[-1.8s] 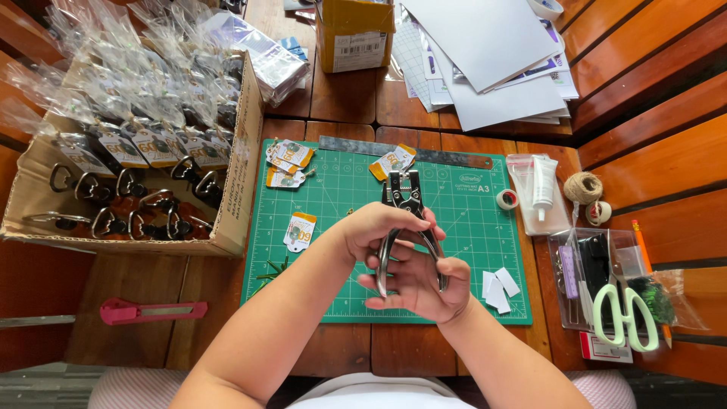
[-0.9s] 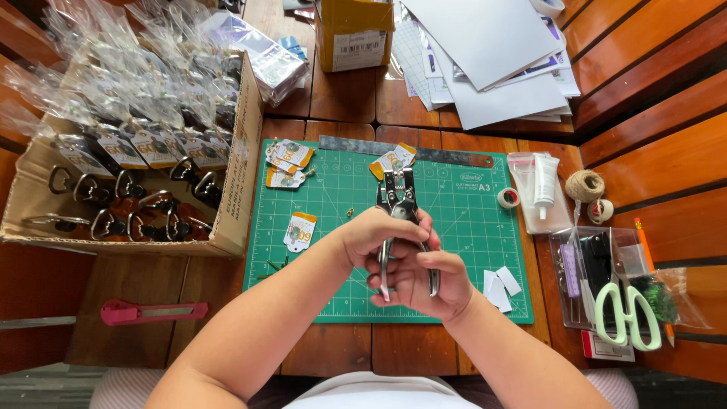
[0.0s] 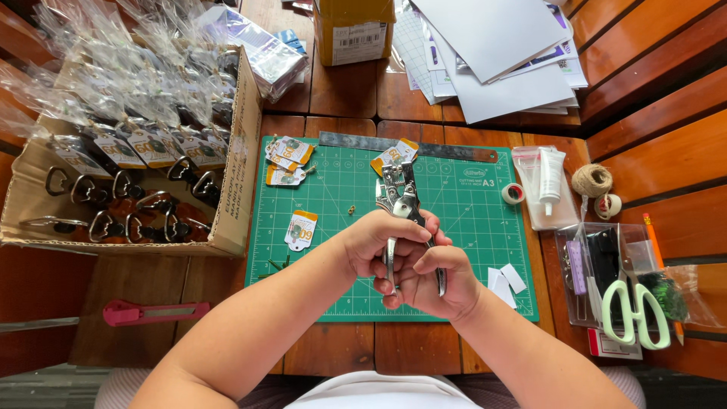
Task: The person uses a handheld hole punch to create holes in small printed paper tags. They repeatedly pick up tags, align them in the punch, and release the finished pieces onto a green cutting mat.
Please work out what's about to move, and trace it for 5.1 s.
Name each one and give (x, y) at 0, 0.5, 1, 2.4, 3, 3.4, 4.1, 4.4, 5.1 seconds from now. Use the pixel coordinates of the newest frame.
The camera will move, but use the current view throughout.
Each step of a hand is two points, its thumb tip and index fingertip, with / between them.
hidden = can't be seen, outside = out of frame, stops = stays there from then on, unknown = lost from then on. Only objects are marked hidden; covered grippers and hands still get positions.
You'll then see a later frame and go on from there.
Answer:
chrome hole punch pliers: (406, 218) (400, 217) (416, 225) (416, 239) (429, 218) (429, 218) (430, 221) (424, 216) (430, 221)
orange and white printed paper tag: hidden hidden (389, 197) (362, 163) (362, 155) (388, 155) (380, 157) stops
left hand: (437, 241)/(443, 230) (431, 234)/(435, 235) (379, 164)/(410, 218) (359, 137)/(354, 156) (353, 143)/(359, 151) (383, 147)/(379, 143) (301, 226)/(299, 201) (294, 249)/(297, 217) (299, 253)/(299, 212)
right hand: (423, 270)/(382, 255) (413, 277)/(379, 257) (439, 285)/(398, 266) (436, 279)/(404, 263) (447, 259)/(441, 199) (445, 260)/(441, 201) (432, 248)/(441, 197) (398, 221)/(393, 193) (450, 271)/(444, 200)

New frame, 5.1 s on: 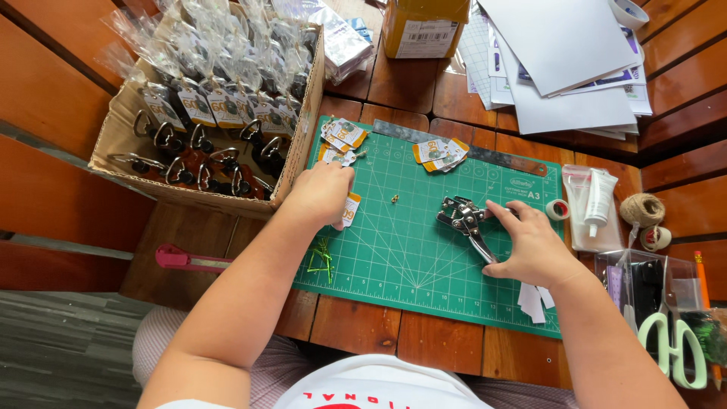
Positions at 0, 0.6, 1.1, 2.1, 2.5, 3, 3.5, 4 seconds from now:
chrome hole punch pliers: (471, 220) (471, 218) (503, 198) (513, 170) (515, 168) stops
orange and white printed paper tag: (349, 209) (366, 202) (432, 159) (460, 158) (463, 156) stops
left hand: (341, 229)/(345, 191) (361, 200)/(361, 197) (425, 168)/(421, 172) (456, 159)/(450, 161) (458, 157)/(453, 159) stops
right hand: (484, 272)/(488, 203) (478, 268)/(484, 207) (549, 223)/(509, 211) (594, 183)/(507, 198) (596, 180)/(510, 197) stops

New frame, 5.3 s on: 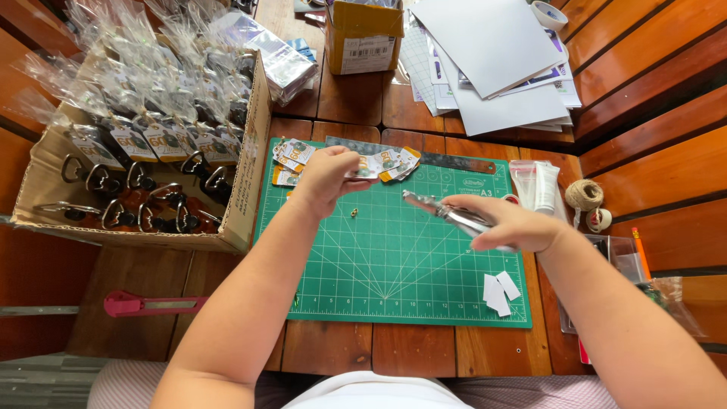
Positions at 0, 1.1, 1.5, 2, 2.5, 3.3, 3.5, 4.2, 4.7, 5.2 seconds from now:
chrome hole punch pliers: (457, 216) (434, 221) (434, 221) (434, 221) (434, 221) (434, 221) (434, 221) (434, 221) (434, 224) (429, 214)
orange and white printed paper tag: (365, 167) (345, 184) (357, 182) (381, 186) (384, 184) (388, 186) (389, 185) (390, 194) (380, 200) (380, 201)
small metal eyelet: (354, 212) (355, 211) (381, 191) (392, 183) (396, 178) (398, 179) (399, 179) (404, 192) (393, 199) (392, 201)
left hand: (360, 166)/(359, 165) (352, 187)/(349, 170) (368, 179)/(359, 172) (389, 184)/(388, 180) (393, 183)/(391, 176) (398, 187)/(398, 185) (401, 188)/(400, 186) (399, 185)/(396, 191) (386, 198)/(382, 200) (385, 198)/(381, 201)
right hand: (473, 253)/(442, 208) (354, 211)/(355, 210) (380, 193)/(382, 185) (395, 190)/(393, 180) (401, 184)/(399, 177) (405, 179)/(405, 176) (404, 179)/(405, 176) (415, 200)/(419, 179) (458, 270)/(445, 203) (448, 258)/(443, 198)

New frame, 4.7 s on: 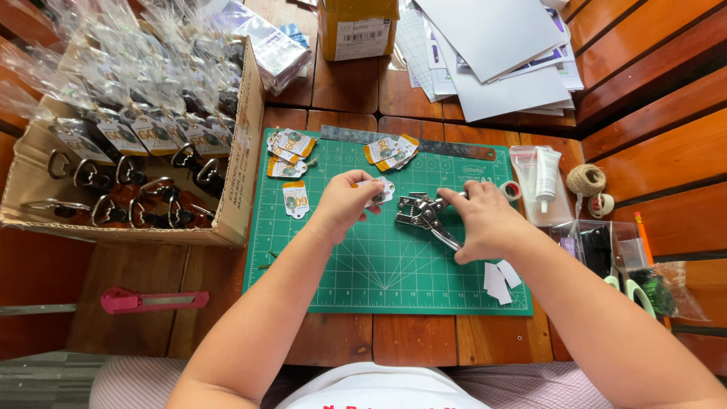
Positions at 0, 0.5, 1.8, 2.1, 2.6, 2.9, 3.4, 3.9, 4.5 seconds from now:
chrome hole punch pliers: (433, 215) (428, 204) (436, 163) stops
orange and white printed paper tag: (377, 191) (377, 192) (381, 154) stops
left hand: (383, 189)/(380, 191) (382, 189)/(378, 192) (388, 146)/(381, 144) (390, 146)/(381, 144) (392, 146)/(384, 144) (390, 142)/(386, 137) (381, 143)/(375, 140) stops
right hand: (458, 261)/(444, 193) (447, 248)/(442, 187) (461, 194)/(461, 127) (461, 195)/(466, 127) (463, 186)/(465, 126) (472, 190)/(466, 123) (465, 188)/(464, 124) (459, 180)/(462, 120) (455, 183)/(461, 120)

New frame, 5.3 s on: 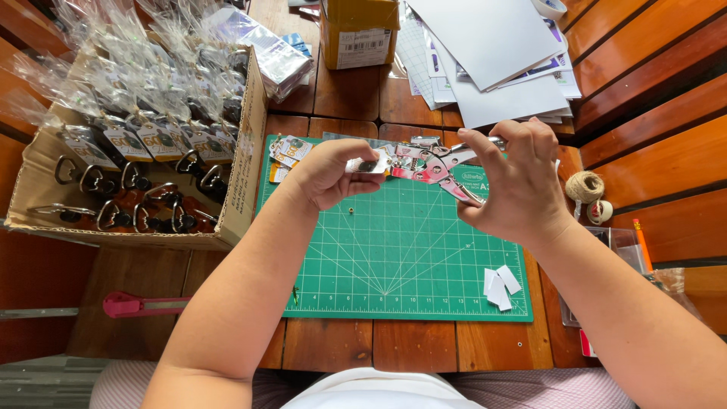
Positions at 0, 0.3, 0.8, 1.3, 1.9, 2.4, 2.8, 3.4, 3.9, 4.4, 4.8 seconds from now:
chrome hole punch pliers: (437, 169) (436, 171) (438, 171) (434, 166) (435, 165) (434, 165) (433, 163) (434, 172) (434, 173) (433, 177) (429, 187)
orange and white printed paper tag: (369, 165) (372, 167) (373, 165) (376, 161) (380, 158) (378, 158) (376, 156) (380, 166) (381, 169) (383, 175) (379, 178)
left hand: (377, 158)/(375, 155) (381, 159)/(377, 158) (383, 158)/(378, 158) (385, 156)/(385, 156) (386, 153)/(386, 152) (384, 152)/(385, 151) (383, 151)/(380, 151) (391, 158)/(386, 157) (392, 160)/(383, 157) (390, 164)/(389, 161) (387, 173)/(387, 172)
right hand: (461, 187)/(462, 130) (476, 196)/(456, 137) (481, 193)/(455, 137) (472, 185)/(458, 130) (479, 186)/(459, 129) (480, 188)/(457, 128) (465, 185)/(456, 128) (450, 199)/(473, 151) (442, 202)/(473, 153) (441, 201)/(473, 163) (432, 206)/(466, 173)

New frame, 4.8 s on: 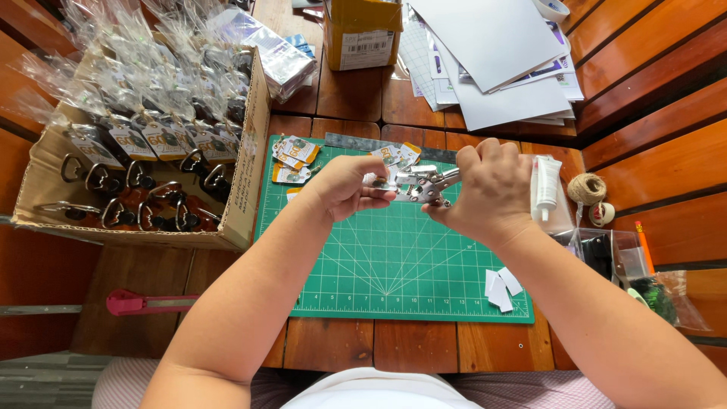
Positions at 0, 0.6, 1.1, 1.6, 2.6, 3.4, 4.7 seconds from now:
chrome hole punch pliers: (431, 187) (428, 206) (426, 223) (407, 251) (408, 241) (399, 243) (414, 219)
orange and white printed paper tag: (381, 178) (376, 187) (386, 178) (380, 174) (377, 182) (373, 184) (401, 168)
left hand: (389, 174)/(389, 173) (374, 166)/(393, 187) (387, 187)/(391, 185) (392, 179)/(383, 181) (388, 191)/(377, 192) (385, 195)/(376, 195) (423, 230)/(448, 224)
right hand: (434, 206)/(467, 174) (428, 231)/(445, 198) (416, 246)/(432, 216) (393, 272)/(387, 244) (420, 249)/(385, 257) (412, 289)/(374, 259) (434, 269)/(381, 240)

